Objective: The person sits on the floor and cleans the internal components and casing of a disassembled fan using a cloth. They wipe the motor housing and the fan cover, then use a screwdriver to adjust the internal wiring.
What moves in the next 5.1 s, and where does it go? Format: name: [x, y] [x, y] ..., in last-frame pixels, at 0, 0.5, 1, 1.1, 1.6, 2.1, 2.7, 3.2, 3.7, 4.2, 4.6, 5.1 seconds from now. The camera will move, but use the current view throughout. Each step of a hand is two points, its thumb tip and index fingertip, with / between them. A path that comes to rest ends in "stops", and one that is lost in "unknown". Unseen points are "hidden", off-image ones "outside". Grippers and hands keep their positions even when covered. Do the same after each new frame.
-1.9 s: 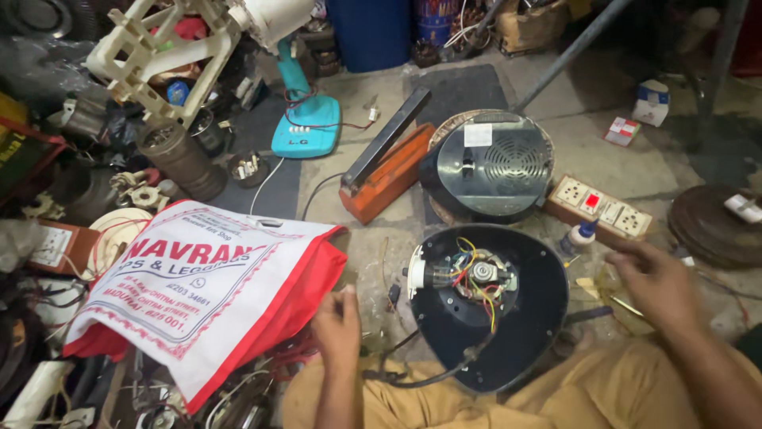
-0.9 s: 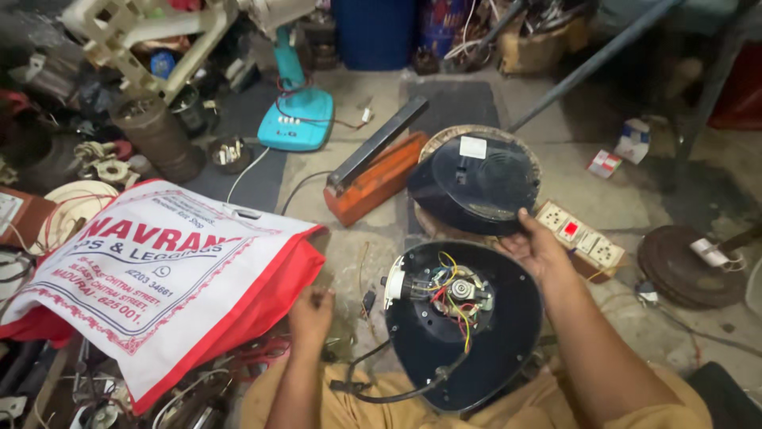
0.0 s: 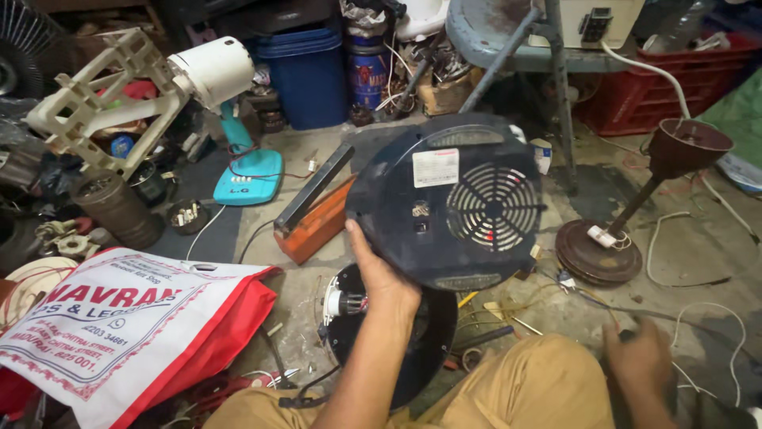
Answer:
black vented plastic cover: [446, 200] [486, 214] [508, 216] [506, 219] [487, 234] [502, 225] [507, 235] [516, 238] [269, 227] [194, 259] [206, 258] [206, 280]
dark green cloth: [619, 357] [658, 347] [554, 266] [554, 266] [547, 353] [555, 304] [545, 332] [588, 295] [551, 310] stops
left hand: [348, 220]/[384, 200] [389, 220]/[414, 204] [457, 235]/[466, 225] [467, 241]/[473, 234] [411, 227]/[430, 218] [441, 238]/[454, 226] [449, 236]/[462, 237] [464, 237]/[469, 234] [171, 285]/[206, 246] [117, 347]/[145, 304] [143, 323]/[167, 299] [159, 318]/[180, 305]
right hand: [593, 325]/[621, 319] [723, 346]/[728, 354] [500, 302]/[540, 265] [501, 302]/[540, 268] [583, 305]/[575, 289] [516, 298]/[520, 265] [511, 313]/[517, 279] [534, 248]/[541, 218] [574, 271]/[576, 262] [328, 298]/[318, 289] [300, 325]/[300, 321] [297, 325]/[300, 321]

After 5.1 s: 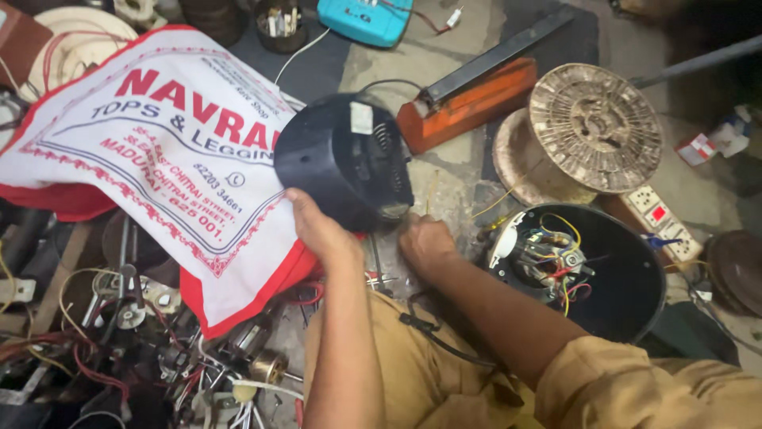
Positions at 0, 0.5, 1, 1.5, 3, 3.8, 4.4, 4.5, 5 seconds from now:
black vented plastic cover: [343, 161] [366, 183] stops
small black switch: hidden [551, 272] [615, 409] outside [696, 291] [658, 294] [658, 302] [655, 302] [648, 297]
left hand: [290, 192]/[302, 178] [328, 194]/[316, 202] [634, 404]/[646, 380] outside [647, 321]/[653, 311] [687, 305]/[686, 297] [681, 309]/[684, 302] [674, 309]/[679, 302] [673, 310]/[681, 293]
right hand: [413, 245]/[414, 240] [571, 266]/[573, 269] [609, 370]/[606, 366] outside [703, 309]/[697, 279] [683, 302]/[657, 286] [681, 307]/[657, 291] [679, 309]/[654, 292] [672, 306]/[649, 287]

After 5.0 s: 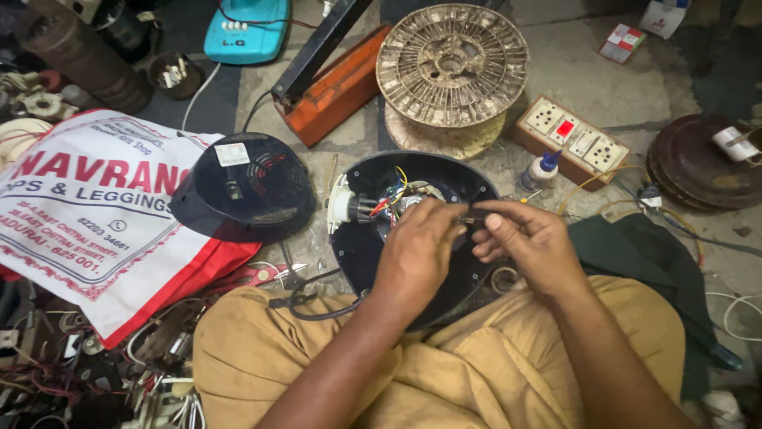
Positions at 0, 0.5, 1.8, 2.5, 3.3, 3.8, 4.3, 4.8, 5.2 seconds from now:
small black switch: [475, 219] [476, 223] [476, 223] [486, 220] [499, 220] [495, 215] [492, 220] stops
left hand: [457, 228]/[458, 208] [455, 228]/[455, 219] [460, 234]/[455, 227] [437, 213]/[431, 203] [342, 237]/[307, 203] [327, 249]/[313, 233] [405, 273]/[404, 268] [178, 240]/[158, 245] [432, 250]/[427, 229]
right hand: [492, 221]/[479, 208] [492, 223]/[476, 213] [483, 228]/[472, 210] [489, 230]/[483, 208] [497, 227]/[496, 210] [497, 222]/[495, 204] [493, 225]/[492, 208] stops

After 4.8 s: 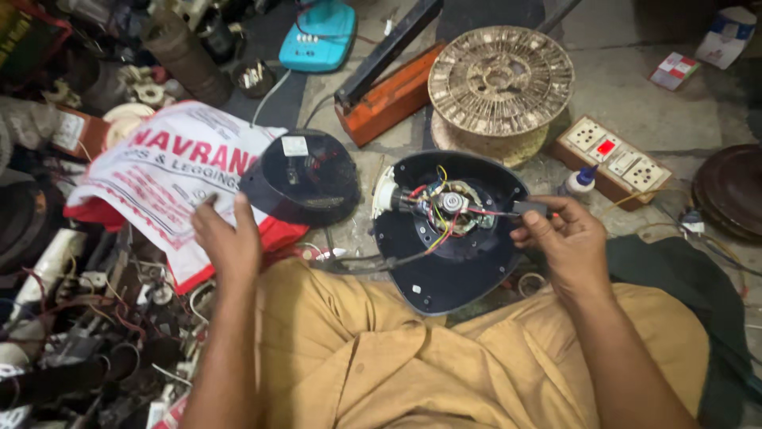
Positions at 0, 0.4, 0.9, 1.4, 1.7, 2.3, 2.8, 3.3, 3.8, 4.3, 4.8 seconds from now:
left hand: [244, 193]/[227, 196] [465, 230]/[462, 210] [221, 203]/[220, 195] [367, 269]/[375, 242] [471, 266]/[472, 254] [466, 238]/[468, 229] [497, 211]/[502, 199] [497, 211]/[502, 205] [484, 214]/[501, 208] stops

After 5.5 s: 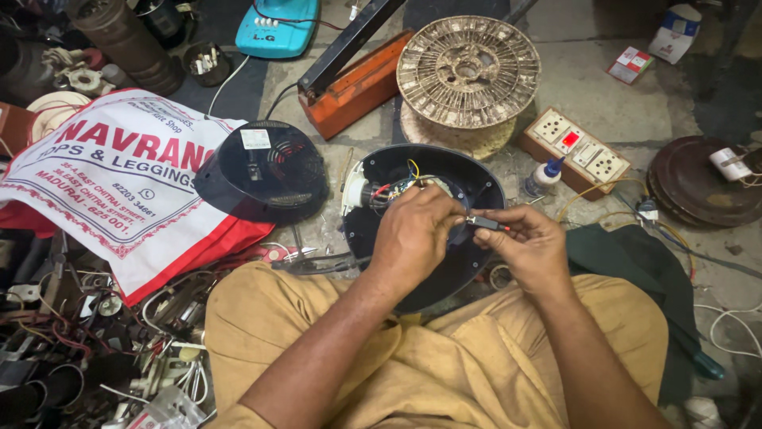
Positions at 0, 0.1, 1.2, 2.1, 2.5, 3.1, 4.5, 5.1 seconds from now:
small black switch: [485, 223] [480, 226] [474, 227] [485, 222] [487, 222] [489, 218] [436, 203] [436, 203]
left hand: [456, 221]/[459, 214] [453, 222]/[457, 218] [448, 229]/[445, 223] [451, 237]/[451, 224] [451, 238]/[449, 229] [460, 234]/[459, 225] [366, 204]/[357, 177] [381, 231]/[365, 202]
right hand: [484, 231]/[490, 217] [482, 232]/[485, 217] [471, 238]/[474, 222] [475, 237]/[474, 223] [474, 240]/[472, 229] [478, 236]/[475, 226] [556, 212]/[556, 195] [490, 241]/[501, 209]

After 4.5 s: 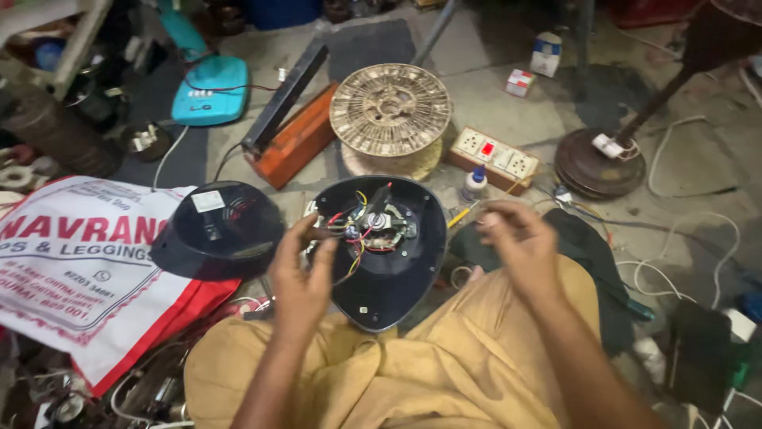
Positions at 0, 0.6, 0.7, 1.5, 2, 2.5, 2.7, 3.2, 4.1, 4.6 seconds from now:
black motor housing with wiring: [376, 248] [393, 255] [393, 251] [389, 244] [389, 244] [389, 244] [389, 244] [389, 244] [389, 244] [384, 231]
left hand: [328, 242]/[316, 220] [347, 268]/[328, 244] [349, 273]/[331, 250] [281, 271]/[283, 264] [313, 281]/[312, 270] [315, 283]/[317, 273] [296, 253]/[303, 245] [319, 225]/[325, 238] [295, 281]/[289, 276] [339, 260]/[328, 247]
right hand: [491, 223]/[488, 208] [447, 261]/[451, 230] [446, 253]/[451, 231] [507, 244]/[512, 223] [594, 287]/[611, 273] [587, 276]/[604, 266] [595, 266]/[606, 242] [552, 227]/[555, 210] [498, 245]/[497, 226] [549, 252]/[564, 217]

